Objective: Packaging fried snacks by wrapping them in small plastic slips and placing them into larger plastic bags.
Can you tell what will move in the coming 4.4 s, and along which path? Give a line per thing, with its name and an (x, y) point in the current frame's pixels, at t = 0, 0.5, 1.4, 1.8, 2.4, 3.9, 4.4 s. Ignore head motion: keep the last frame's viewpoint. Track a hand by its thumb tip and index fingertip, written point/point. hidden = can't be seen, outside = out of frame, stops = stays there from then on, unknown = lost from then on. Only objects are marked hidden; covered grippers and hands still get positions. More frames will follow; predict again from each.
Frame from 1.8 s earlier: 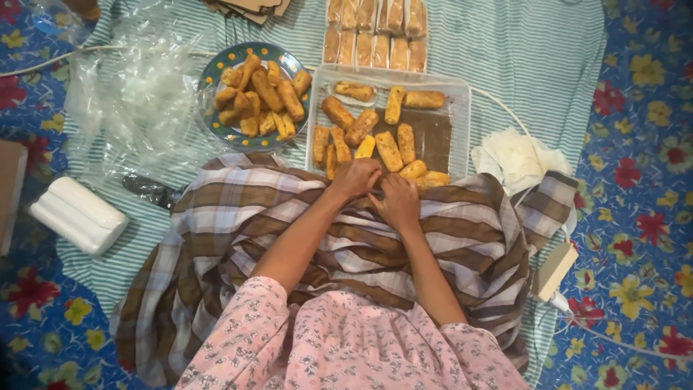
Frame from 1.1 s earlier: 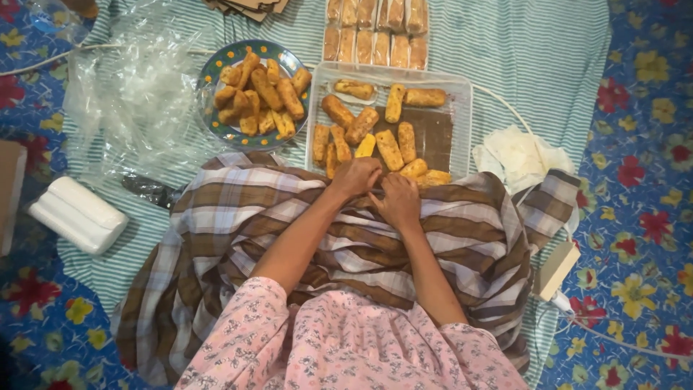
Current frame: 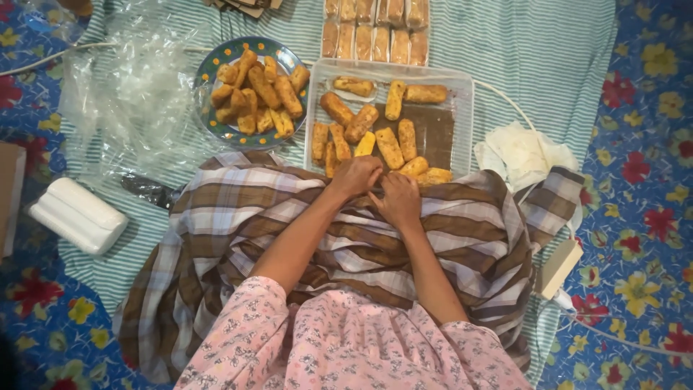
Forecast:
left hand: (379, 172)/(377, 172) (378, 172)/(377, 172) (379, 172)/(375, 173) (380, 172)/(376, 172) (379, 172)/(376, 173) (378, 170)/(377, 156) (353, 137)/(351, 130)

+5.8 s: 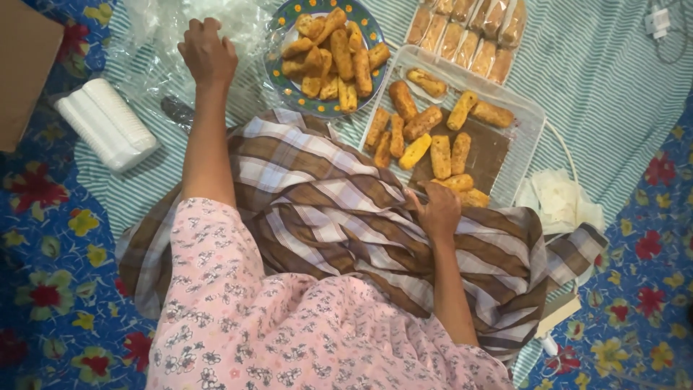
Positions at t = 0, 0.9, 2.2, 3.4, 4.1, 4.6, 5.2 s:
white oval paper liner: hidden hidden hidden (582, 179) (450, 143) (448, 139) (449, 160)
left hand: (222, 41)/(219, 25) (303, 37)/(301, 15) (424, 140)/(430, 136) (422, 145)/(428, 141) (430, 124)/(433, 128) (428, 145)/(429, 122) (432, 160)/(440, 140)
right hand: (407, 192)/(421, 185) (410, 188)/(425, 181) (544, 189)/(551, 184) (585, 186)/(584, 191) (454, 154)/(453, 154) (446, 158)/(494, 144) (462, 148)/(468, 146)

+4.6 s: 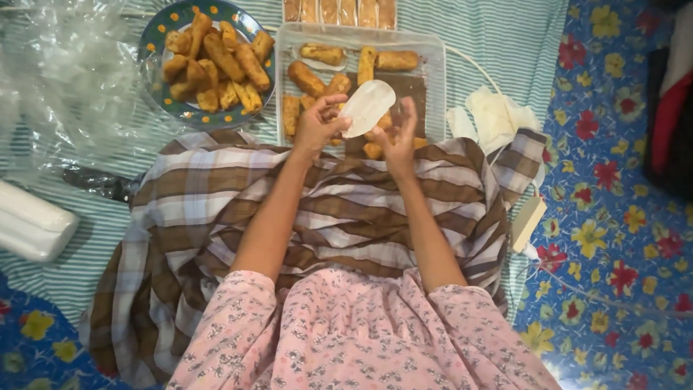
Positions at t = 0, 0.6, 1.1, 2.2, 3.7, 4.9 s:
white oval paper liner: (366, 108) (376, 127) stops
left hand: (349, 122)/(341, 97) (359, 134)/(359, 111) (357, 135)/(360, 118) (350, 123)/(346, 124) (346, 124)/(348, 121) (345, 128)/(347, 127)
right hand: (369, 128)/(409, 98) (384, 110)/(390, 106) (395, 111)/(382, 106) stops

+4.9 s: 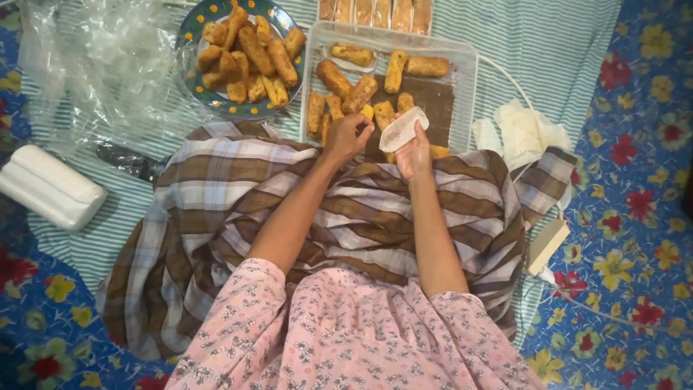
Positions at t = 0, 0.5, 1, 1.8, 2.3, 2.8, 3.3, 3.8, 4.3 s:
white oval paper liner: (403, 129) (403, 129) (404, 130) (405, 131) (404, 131) (405, 129) (403, 130) (383, 120) (372, 107)
left hand: (370, 129)/(371, 128) (374, 130)/(373, 128) (373, 131)/(374, 129) (371, 132)/(372, 130) (373, 131)/(372, 130) (374, 131)/(375, 129) (376, 125)/(375, 124) (378, 120)/(373, 109) (361, 114)/(363, 103)
right hand: (420, 119)/(408, 113) (420, 118)/(407, 113) (419, 119)/(406, 114) (421, 122)/(410, 116) (421, 121)/(409, 115) (421, 119)/(408, 114) (417, 120)/(409, 113) (394, 107)/(393, 100) (418, 95)/(416, 84)

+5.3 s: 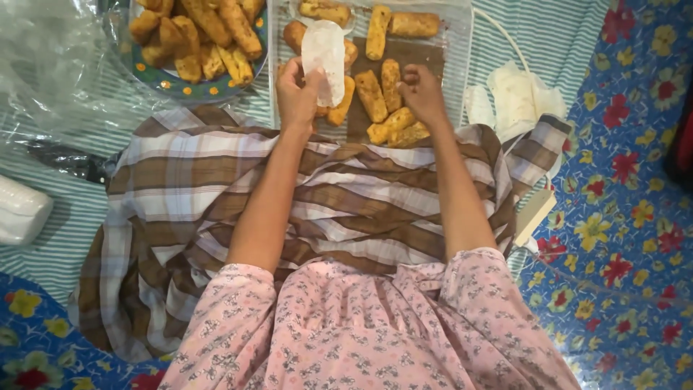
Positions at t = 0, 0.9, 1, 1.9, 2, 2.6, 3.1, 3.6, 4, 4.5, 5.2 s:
white oval paper liner: (324, 63) (326, 66) (327, 67) (337, 72) (337, 74) (340, 73) (338, 72) (340, 74) (354, 96) (359, 88) (367, 86)
golden fried snack roll: (392, 85) (399, 70) (399, 68) (403, 69) (403, 66) (349, 78) (347, 76) (341, 80) (353, 98) (358, 90) (363, 86)
left hand: (318, 74)/(317, 63) (319, 75)/(318, 63) (320, 77)/(319, 63) (328, 83)/(324, 68) (328, 85)/(322, 70) (335, 84)/(334, 66) (336, 83)/(336, 69) (338, 81)/(331, 66) (347, 94)/(344, 77) (346, 89)/(345, 70) (359, 106)/(359, 74)
right hand: (402, 86)/(405, 71) (397, 63)/(412, 55) (395, 62)/(418, 46) (397, 77)/(414, 44) (397, 76)/(417, 41) (345, 93)/(360, 50) (338, 97)/(354, 53) (332, 102)/(358, 53) (391, 69)/(360, 73) (393, 78)/(359, 80) (401, 85)/(366, 79)

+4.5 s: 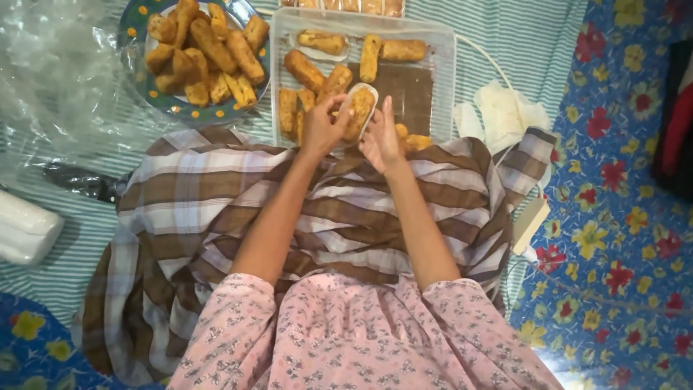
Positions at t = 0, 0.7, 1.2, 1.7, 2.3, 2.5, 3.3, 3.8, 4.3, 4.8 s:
left hand: (347, 112)/(346, 95) (360, 127)/(358, 98) (359, 123)/(355, 98) (350, 120)/(349, 98) (360, 125)/(370, 109) (359, 124)/(368, 108) (359, 123)/(353, 105) (328, 101)/(321, 99) (126, 82)/(127, 81) (105, 72)/(65, 45)
right hand: (390, 101)/(359, 104) (398, 107)/(366, 103) (399, 110)/(370, 105) (436, 122)/(418, 114) (440, 130)/(425, 117) stops

